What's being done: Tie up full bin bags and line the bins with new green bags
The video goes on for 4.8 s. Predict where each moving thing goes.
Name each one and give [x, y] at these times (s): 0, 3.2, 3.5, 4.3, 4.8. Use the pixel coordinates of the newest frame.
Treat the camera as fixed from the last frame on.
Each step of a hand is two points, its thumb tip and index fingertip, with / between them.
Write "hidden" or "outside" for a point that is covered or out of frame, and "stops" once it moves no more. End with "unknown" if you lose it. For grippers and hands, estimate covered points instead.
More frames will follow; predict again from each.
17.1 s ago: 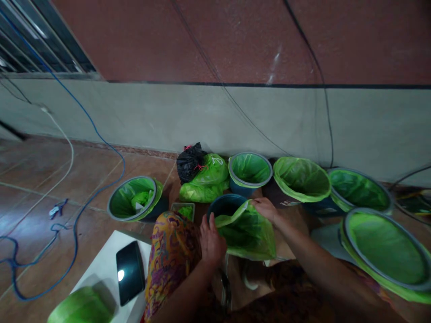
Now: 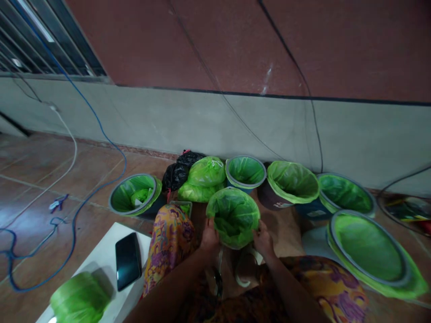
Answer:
grey bin rim ring: [367, 247] [355, 202] [242, 204] [241, 215] [235, 216]
right hand: [256, 229]/[259, 221] [333, 212]/[324, 210] [257, 233]/[251, 232] [263, 218]/[261, 220] [259, 218]/[257, 217]

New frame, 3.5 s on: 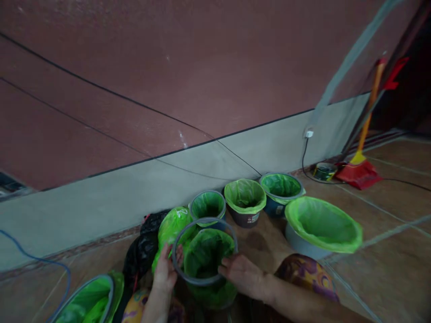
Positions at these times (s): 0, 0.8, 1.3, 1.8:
grey bin rim ring: [205, 251] [216, 262] [215, 265] [213, 264]
left hand: [171, 246]/[176, 245] [192, 248]/[191, 249] [187, 256]/[188, 253] [185, 266]/[186, 264]
right hand: [231, 275]/[227, 277] [239, 249]/[240, 251] [237, 250]/[237, 250] [235, 249]/[235, 247]

